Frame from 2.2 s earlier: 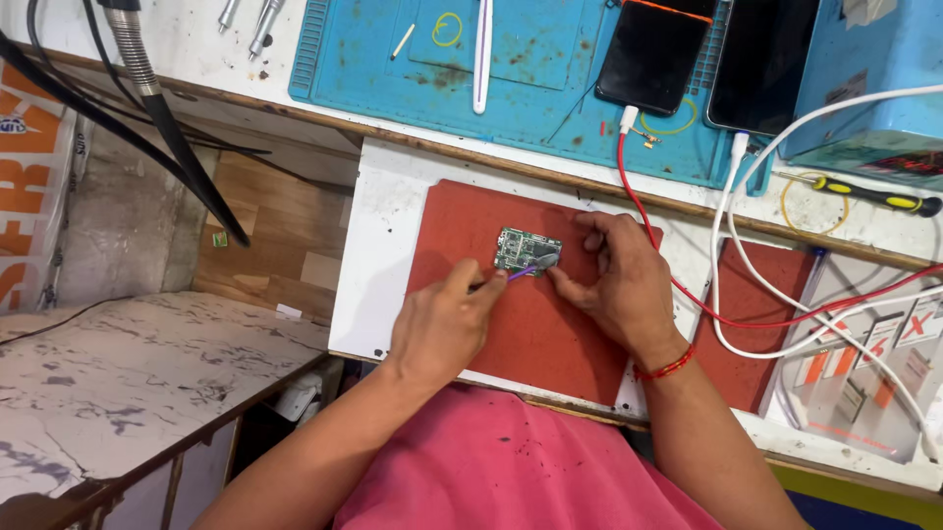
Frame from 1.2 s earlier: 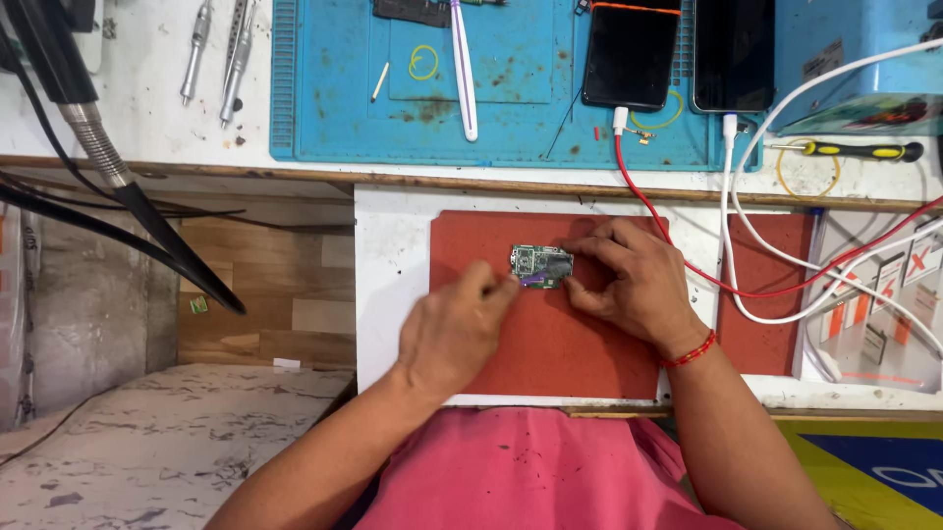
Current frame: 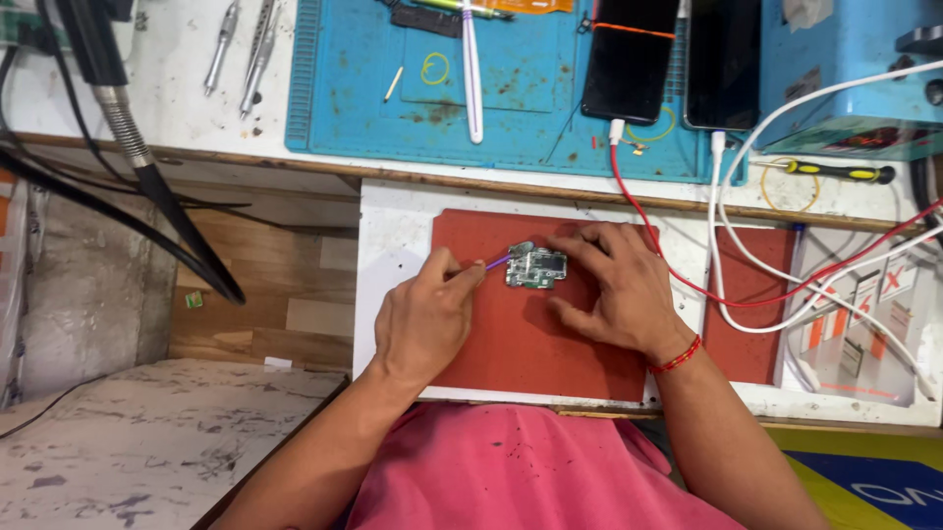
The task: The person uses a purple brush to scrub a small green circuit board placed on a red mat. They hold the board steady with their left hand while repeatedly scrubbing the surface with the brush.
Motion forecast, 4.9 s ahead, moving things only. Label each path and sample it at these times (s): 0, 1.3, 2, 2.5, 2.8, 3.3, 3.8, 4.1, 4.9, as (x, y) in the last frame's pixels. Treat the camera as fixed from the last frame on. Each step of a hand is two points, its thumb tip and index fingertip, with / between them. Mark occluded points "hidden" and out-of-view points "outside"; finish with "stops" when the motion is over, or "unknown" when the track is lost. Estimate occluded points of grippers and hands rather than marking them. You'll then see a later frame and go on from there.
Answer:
purple brush: (495, 262) (514, 286) (507, 278) (481, 254) (499, 260) (502, 263) (500, 260) (517, 287) (500, 266)
left hand: (467, 284)/(481, 267) (489, 300)/(496, 289) (478, 297)/(490, 284) (457, 274)/(465, 268) (481, 275)/(484, 272) (476, 283)/(486, 271) (478, 278)/(482, 270) (484, 302)/(496, 294) (474, 284)/(482, 276)
right hand: (557, 301)/(556, 243) (557, 285)/(559, 237) (555, 275)/(564, 232) (561, 268)/(562, 236) (561, 268)/(564, 238) (567, 269)/(564, 238) (571, 267)/(564, 237) (568, 265)/(561, 236) (554, 286)/(547, 246)

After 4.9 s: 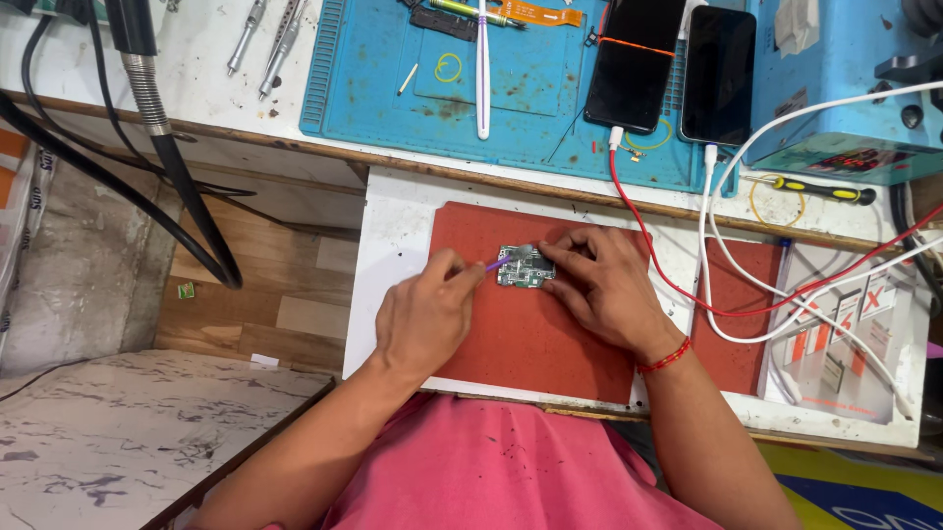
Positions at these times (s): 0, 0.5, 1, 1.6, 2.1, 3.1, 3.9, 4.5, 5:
purple brush: (498, 264) (517, 264) (515, 267) (529, 265) (537, 276) (534, 267) (478, 292) (494, 286) (507, 276)
small green circuit board: (525, 266) (521, 269) (522, 270) (525, 266) (526, 265) (528, 268) (502, 269) (522, 268) (527, 269)
left hand: (472, 279)/(480, 272) (489, 280)/(501, 271) (483, 285)/(498, 275) (491, 284)/(509, 271) (503, 292)/(521, 279) (501, 285)/(515, 272) (457, 308)/(463, 296) (465, 297)/(481, 285) (485, 285)/(490, 276)
right hand: (548, 286)/(543, 248) (548, 286)/(553, 244) (547, 285)/(554, 233) (551, 279)/(560, 232) (552, 281)/(557, 238) (552, 281)/(560, 242) (524, 289)/(529, 252) (534, 294)/(539, 253) (536, 303)/(546, 250)

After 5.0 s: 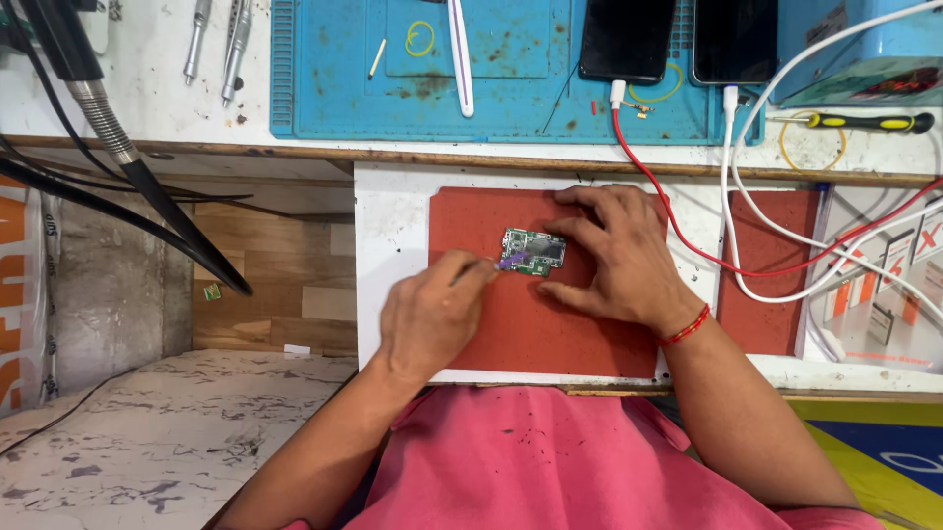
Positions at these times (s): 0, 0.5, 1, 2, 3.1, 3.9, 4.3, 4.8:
purple brush: (510, 262) (518, 279) (526, 262) (505, 239) (537, 253) (541, 243) (549, 246) (534, 237)
small green circuit board: (532, 252) (549, 249) (556, 241) stops
left hand: (487, 274)/(491, 264) (489, 291)/(498, 282) (500, 274)/(508, 265) (480, 258)/(486, 251) (503, 267)/(516, 264) (505, 259)/(519, 250) (509, 259)/(523, 254) (492, 247)/(514, 237)
right hand: (545, 288)/(550, 229) (552, 275)/(560, 234) (572, 270)/(567, 221) (573, 266)/(571, 218) (585, 251)/(573, 212) (587, 253)/(581, 221) stops

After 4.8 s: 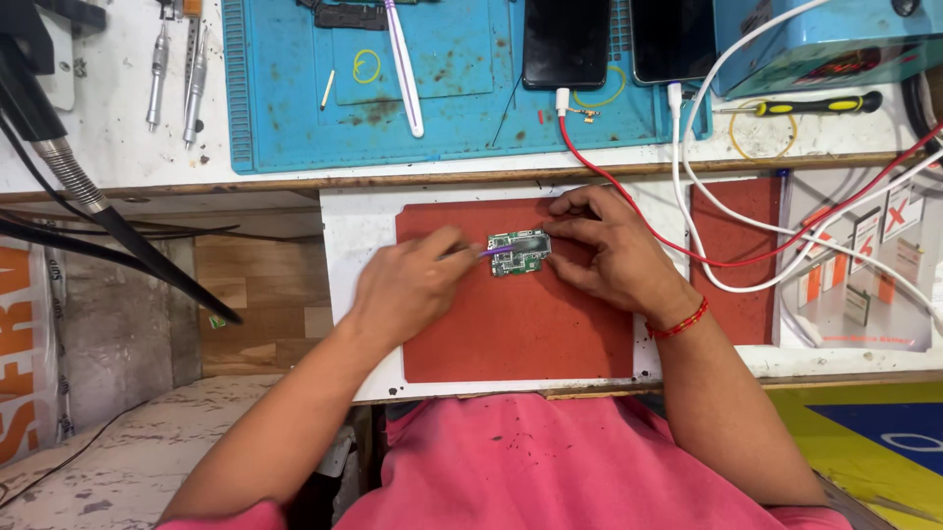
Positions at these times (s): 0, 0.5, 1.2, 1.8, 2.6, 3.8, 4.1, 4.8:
purple brush: (497, 252) (492, 259) (504, 267) (501, 252) (523, 262) (471, 266) (489, 282) (476, 273)
left hand: (457, 266)/(476, 254) (467, 269)/(467, 267) (474, 277)/(480, 275) (475, 264)/(479, 264) (487, 277)/(498, 270) (450, 284)/(453, 280) (465, 294)/(470, 287) (453, 286)/(459, 281)
right hand: (553, 260)/(544, 227) (554, 262)/(545, 230) (554, 264)/(545, 230) (553, 264)/(544, 230) (554, 264)/(546, 230) (529, 278)/(519, 231) stops

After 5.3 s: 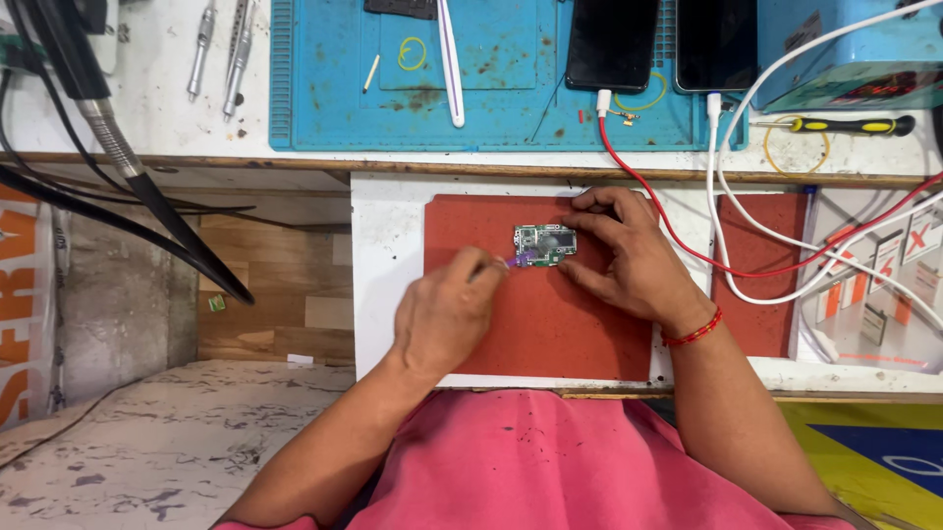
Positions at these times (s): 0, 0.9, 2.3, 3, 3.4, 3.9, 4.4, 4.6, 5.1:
purple brush: (520, 259) (535, 262) (540, 251) (550, 244) (534, 262) (525, 257) (530, 255) (550, 245) (541, 256)
left hand: (487, 275)/(498, 269) (497, 278)/(516, 266) (504, 269)/(519, 262) (514, 258)/(525, 255) (505, 274)/(512, 271) (498, 269)/(503, 264) (499, 265)/(509, 262) (508, 256)/(521, 253) (510, 267)/(516, 266)

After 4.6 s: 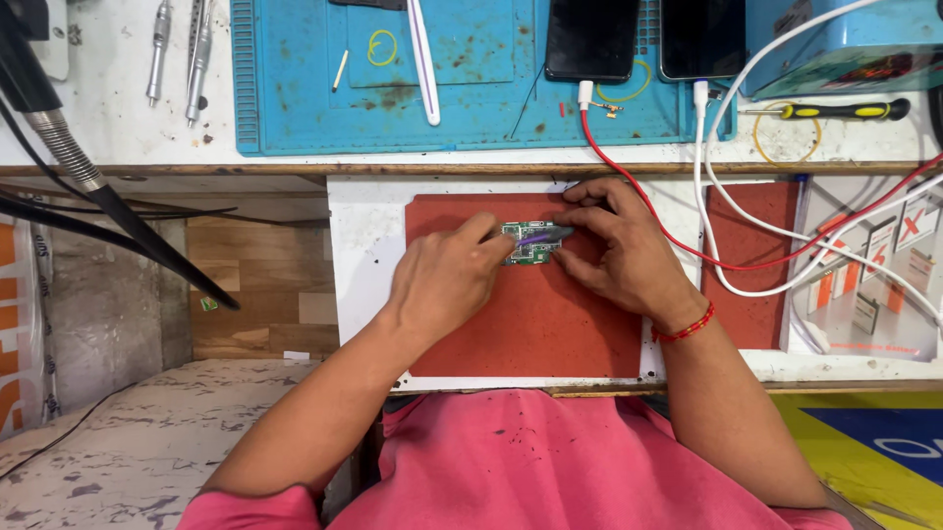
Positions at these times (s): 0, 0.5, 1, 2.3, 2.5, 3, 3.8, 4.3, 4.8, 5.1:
purple brush: (530, 240) (522, 252) (519, 256) (523, 254) (480, 250) (514, 278) (522, 269) (512, 244) (517, 268) (546, 248)
small green circuit board: (530, 243) (530, 244) (528, 244) (505, 252) (499, 248) (544, 249) stops
left hand: (489, 253)/(502, 249) (490, 264)/(497, 262) (487, 268)/(497, 263) (487, 268)/(498, 260) (455, 266)/(458, 258) (477, 292)/(493, 280) (490, 285)/(505, 272) (487, 261)/(492, 254) (492, 277)/(499, 272) (506, 263)/(516, 261)
right hand: (561, 257)/(555, 220) (562, 258)/(559, 220) (560, 260)/(558, 221) (540, 280)/(539, 214) (523, 274)/(523, 224) (573, 261)/(569, 223) (579, 260)/(573, 223) stops

